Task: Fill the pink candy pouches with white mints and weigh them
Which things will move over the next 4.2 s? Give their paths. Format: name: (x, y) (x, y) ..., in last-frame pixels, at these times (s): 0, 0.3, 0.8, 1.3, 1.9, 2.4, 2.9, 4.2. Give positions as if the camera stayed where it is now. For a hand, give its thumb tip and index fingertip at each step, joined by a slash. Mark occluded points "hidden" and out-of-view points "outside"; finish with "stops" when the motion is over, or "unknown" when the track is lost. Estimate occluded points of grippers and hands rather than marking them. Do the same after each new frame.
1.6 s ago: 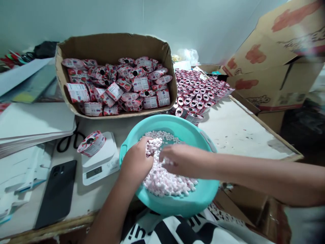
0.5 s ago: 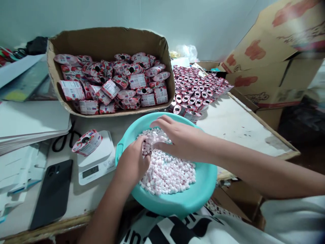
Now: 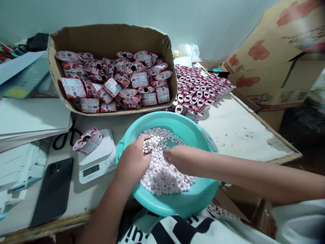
pink candy pouch: (148, 146) (150, 145) (154, 147) (153, 143) (164, 135) (170, 138) (162, 121) (175, 125)
left hand: (146, 153)/(151, 139) (145, 152)/(152, 140) (146, 154)/(155, 141) (143, 151)/(153, 135) (153, 143)/(167, 132) (164, 142)/(175, 132) (142, 89)/(145, 91) (115, 94)/(127, 92)
right hand: (170, 158)/(169, 165) (171, 171)/(157, 139) (168, 156)/(165, 143) (169, 149)/(171, 150) (172, 144)/(164, 123) unknown

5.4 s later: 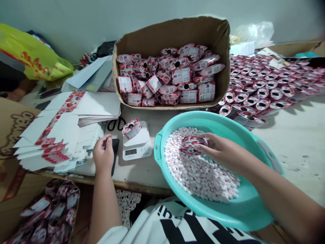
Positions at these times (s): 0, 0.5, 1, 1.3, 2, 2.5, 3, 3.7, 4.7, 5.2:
pink candy pouch: (193, 145) (194, 144) (200, 145) (214, 151) (211, 149) (210, 153) (207, 149) (196, 146) (193, 145) (193, 145)
pink candy pouch: (132, 129) (131, 128) (168, 115) (219, 136) (212, 136) (211, 144) (206, 139) (130, 130) hidden hidden
left hand: (110, 138)/(111, 135) (133, 133)/(122, 123) (171, 125)/(166, 109) (216, 142)/(230, 123) (185, 88)/(198, 87) (208, 96)/(215, 97) (205, 110)/(210, 99) (139, 135)/(135, 124) unknown
right hand: (194, 145)/(197, 139) (199, 149)/(196, 137) (220, 119)/(204, 121) (223, 122)/(217, 125) (219, 126)/(215, 121) (214, 129)/(210, 125) (211, 129)/(207, 128) (202, 142)/(192, 137) (193, 152)/(190, 141) (194, 152)/(190, 141)

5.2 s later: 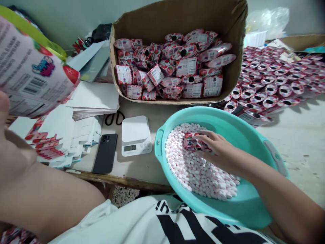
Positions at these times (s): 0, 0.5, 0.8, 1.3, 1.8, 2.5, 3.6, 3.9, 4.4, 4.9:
pink candy pouch: (196, 142) (196, 142) (196, 142) (196, 142) (195, 142) (196, 142) (207, 147) (275, 166) (202, 142) (197, 142)
pink candy pouch: hidden (100, 104) (129, 128) (130, 128) (130, 128) (130, 128) (134, 120) (211, 123) outside (257, 114)
right hand: (197, 150)/(192, 138) (196, 150)/(192, 139) (196, 150)/(192, 138) (196, 151)/(192, 138) (197, 150)/(192, 138) (197, 150)/(192, 138) (211, 136)/(202, 133) (271, 148)/(280, 112) outside (281, 117)/(294, 118)

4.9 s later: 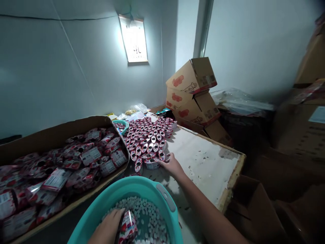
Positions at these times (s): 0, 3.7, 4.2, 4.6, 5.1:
pink candy pouch: (127, 227) hidden outside stops
pink candy pouch: (152, 163) (148, 173) hidden hidden hidden
pink candy pouch: (56, 180) (25, 190) (69, 203) (91, 212) (88, 213)
left hand: outside/(125, 209) (29, 208)/(20, 212) (57, 232)/(55, 211) outside/(74, 228) (82, 242)/(73, 225)
right hand: (159, 160)/(166, 155) outside outside unknown

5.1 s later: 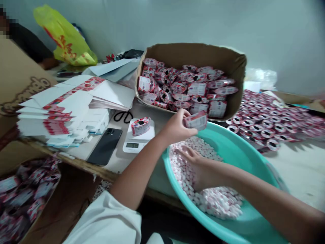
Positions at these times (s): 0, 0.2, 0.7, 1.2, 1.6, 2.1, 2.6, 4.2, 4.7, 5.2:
pink candy pouch: (196, 121) (196, 121) (197, 124) (197, 127) (200, 129) (200, 134) (201, 138) (198, 132) (198, 132) (197, 138)
left hand: (196, 131)/(191, 118) (197, 132)/(198, 116) (204, 136)/(194, 119) (201, 137)/(203, 123) (203, 138)/(207, 127) (201, 143)/(209, 134) (204, 149)/(211, 145) (199, 141)/(204, 133) (198, 142)/(203, 132) (196, 145)/(201, 139)
right hand: (199, 189)/(176, 148) (196, 188)/(177, 153) (197, 194)/(178, 156) (193, 183)/(179, 165) (193, 182)/(185, 168) (222, 143)/(217, 138) (211, 141)/(207, 138) (190, 205)/(179, 156) (194, 211)/(184, 170) unknown

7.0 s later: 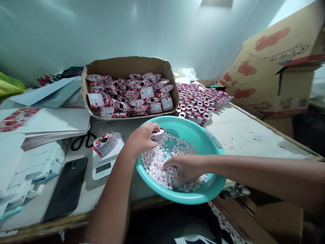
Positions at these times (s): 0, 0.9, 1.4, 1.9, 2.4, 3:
pink candy pouch: (157, 134) (159, 134) (160, 135) (159, 130) (158, 132) (161, 129)
left hand: (155, 141)/(160, 133) (159, 141)/(162, 132) (157, 141)/(158, 133) (155, 136)/(155, 130) (155, 135)/(159, 129) (160, 135)/(155, 128)

